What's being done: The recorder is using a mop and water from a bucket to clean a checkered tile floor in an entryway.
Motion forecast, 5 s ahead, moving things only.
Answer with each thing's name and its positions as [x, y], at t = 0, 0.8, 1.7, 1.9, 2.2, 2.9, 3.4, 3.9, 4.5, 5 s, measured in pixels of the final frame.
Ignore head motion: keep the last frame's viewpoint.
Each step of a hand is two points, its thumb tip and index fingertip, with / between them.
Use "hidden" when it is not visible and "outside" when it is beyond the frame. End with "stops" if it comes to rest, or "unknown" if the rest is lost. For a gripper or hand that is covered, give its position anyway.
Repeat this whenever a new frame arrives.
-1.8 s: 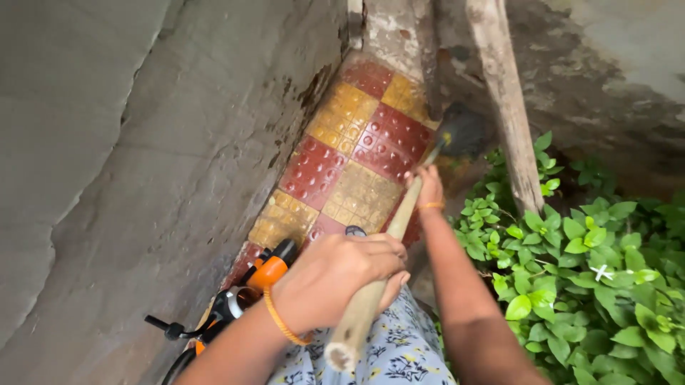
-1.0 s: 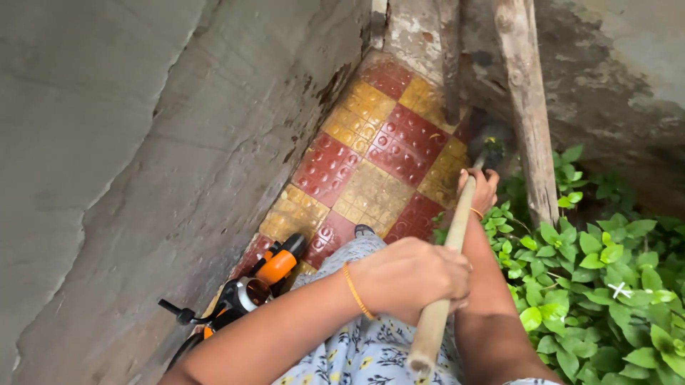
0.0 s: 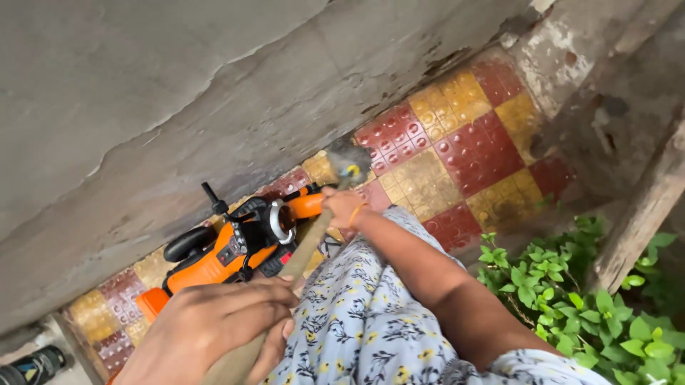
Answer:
wooden mop handle: [310, 242] [350, 206] [361, 221] [403, 204] [434, 188] [447, 183] [450, 186] [451, 186] [497, 137] [494, 127]
grey string mop head: [349, 163] [503, 82] stops
left hand: [281, 321]/[283, 317] [301, 259]/[303, 250] [308, 282]/[316, 268] [364, 270]/[370, 254] [404, 254]/[413, 236] [420, 254]/[430, 236] [429, 253]/[439, 235] [433, 250]/[442, 234] [510, 164]/[510, 154] [593, 79]/[557, 104]
right hand: [325, 221]/[324, 212] [381, 174]/[374, 159] [410, 192]/[407, 177] [441, 162]/[446, 149] [467, 151]/[467, 139] [470, 152]/[469, 140] [475, 150]/[471, 143] [476, 149]/[472, 140] [479, 122]/[503, 103] [488, 118]/[492, 118]

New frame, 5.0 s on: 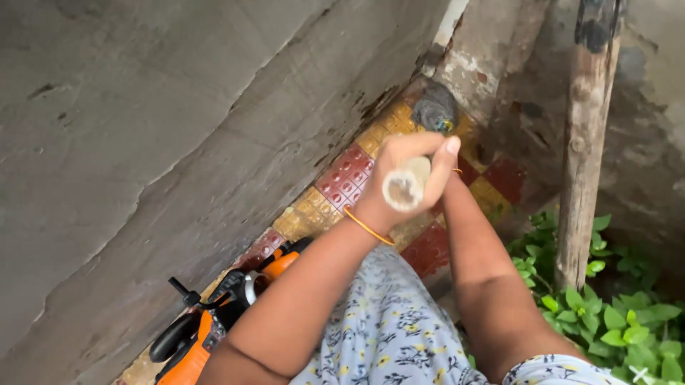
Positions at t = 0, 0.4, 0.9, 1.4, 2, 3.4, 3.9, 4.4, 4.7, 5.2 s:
wooden mop handle: [417, 171] [417, 209] [337, 299] [239, 333] [365, 318] [398, 363] [363, 382] outside outside outside
grey string mop head: [435, 109] [447, 196] [437, 232] [335, 214] [434, 207] [441, 234] [448, 262] [419, 285] [441, 255] [370, 267]
left hand: [455, 145]/[437, 167] [442, 168]/[421, 189] [334, 332]/[334, 335] outside outside outside outside outside outside outside
right hand: [420, 152]/[425, 151] [413, 216]/[420, 214] [381, 252]/[387, 250] [273, 278]/[279, 272] [396, 273]/[403, 263] [419, 299]/[426, 285] [393, 319]/[403, 314] [387, 357]/[391, 347] [407, 326]/[411, 318] outside/[329, 375]

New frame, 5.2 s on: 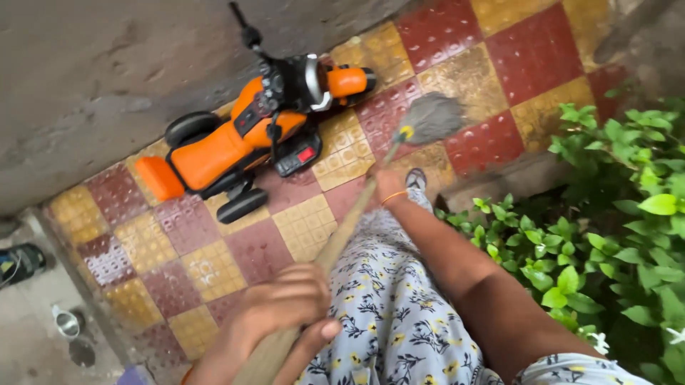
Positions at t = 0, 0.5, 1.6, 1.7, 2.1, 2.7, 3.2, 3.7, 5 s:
wooden mop handle: [348, 225] [256, 303] [299, 331] [306, 335] [395, 278] [344, 298] outside [265, 380] outside
grey string mop head: [430, 119] [285, 221] [369, 270] [374, 269] [468, 212] [385, 240] [197, 334] [242, 321] [194, 357]
left hand: [342, 321]/[316, 328] outside outside outside outside/[379, 384] outside outside outside outside
right hand: [364, 188]/[370, 181] [299, 251]/[299, 241] [332, 273]/[331, 265] [341, 275]/[337, 264] [433, 224]/[434, 215] [364, 233]/[369, 226] [243, 345]/[246, 336] [307, 307]/[310, 297] [232, 340]/[222, 325]

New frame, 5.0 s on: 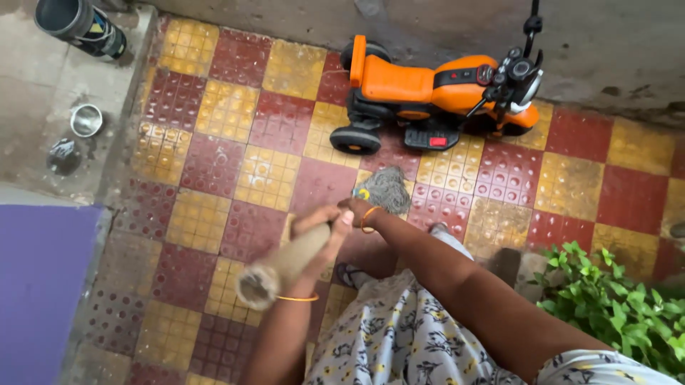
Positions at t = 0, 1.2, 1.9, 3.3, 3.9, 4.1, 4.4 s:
wooden mop handle: [316, 235] [421, 53] [419, 52] [323, 147] [306, 177] [280, 194] [310, 204]
grey string mop head: [385, 190] [481, 52] [483, 66] [416, 118] [377, 151] [363, 161] [353, 165]
orange and black toy motorbike: [449, 86] [436, 95] [479, 121] [574, 124] [557, 125] stops
left hand: [347, 215]/[343, 226] [391, 26]/[387, 44] [387, 7]/[376, 30] [351, 130]/[351, 140] [347, 150]/[333, 136] [299, 158]/[289, 159] [314, 174]/[310, 181]
right hand: [341, 222]/[337, 204] [481, 100]/[477, 104] [557, 129]/[552, 136] [479, 129]/[479, 121] [328, 193]/[314, 176] [320, 205]/[318, 193] [328, 189]/[326, 177]

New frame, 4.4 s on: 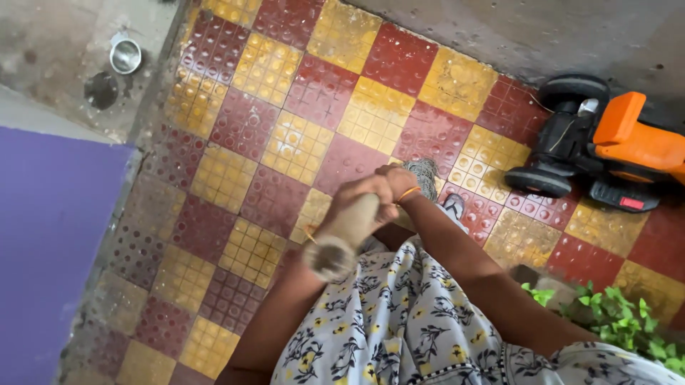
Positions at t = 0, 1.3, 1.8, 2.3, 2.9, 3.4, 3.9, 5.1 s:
wooden mop handle: [363, 210] [349, 95] [271, 81] [378, 108] [334, 92] [151, 102] [182, 115] [137, 39]
grey string mop head: [420, 176] [461, 88] [362, 15] [444, 59] [421, 66] [212, 25] [223, 47] outside
left hand: [392, 199]/[383, 203] [335, 28]/[340, 36] [248, 9]/[250, 29] [364, 48]/[367, 48] [297, 32]/[299, 43] [88, 63]/[83, 78] [78, 79]/[79, 81] outside
right hand: [377, 187]/[376, 173] [389, 121]/[388, 116] [304, 102]/[302, 97] [412, 132]/[414, 129] [377, 113]/[381, 112] [203, 99]/[202, 93] [251, 125]/[253, 118] [217, 56]/[217, 61]

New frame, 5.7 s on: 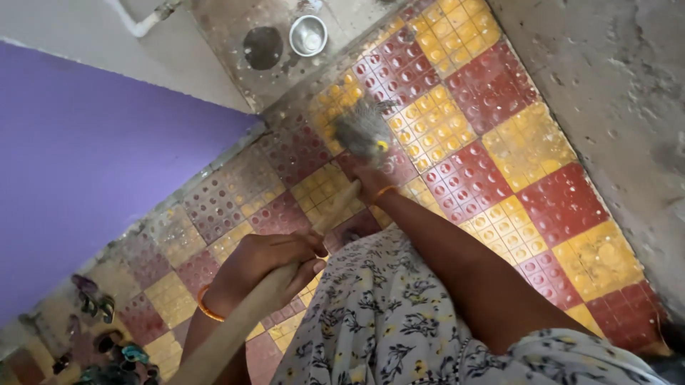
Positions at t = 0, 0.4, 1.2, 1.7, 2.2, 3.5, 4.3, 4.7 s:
wooden mop handle: [333, 212] [411, 232] [275, 154] [177, 218] [230, 199] [161, 241] [366, 266] [287, 249]
grey string mop head: [363, 129] [468, 200] [336, 101] [180, 156] [243, 138] [152, 175] [413, 219] [376, 232]
left hand: [319, 263]/[316, 258] [395, 246]/[398, 241] [202, 180]/[201, 176] [105, 241]/[96, 240] [129, 235]/[133, 228] [49, 289]/[45, 284] [317, 311]/[320, 305] [207, 308]/[201, 299]
right hand: [353, 191]/[353, 182] [440, 229]/[441, 226] [328, 124]/[332, 123] [218, 205]/[213, 201] [291, 174]/[296, 168] [220, 205]/[216, 202] [406, 238]/[413, 240] [340, 224]/[347, 219]

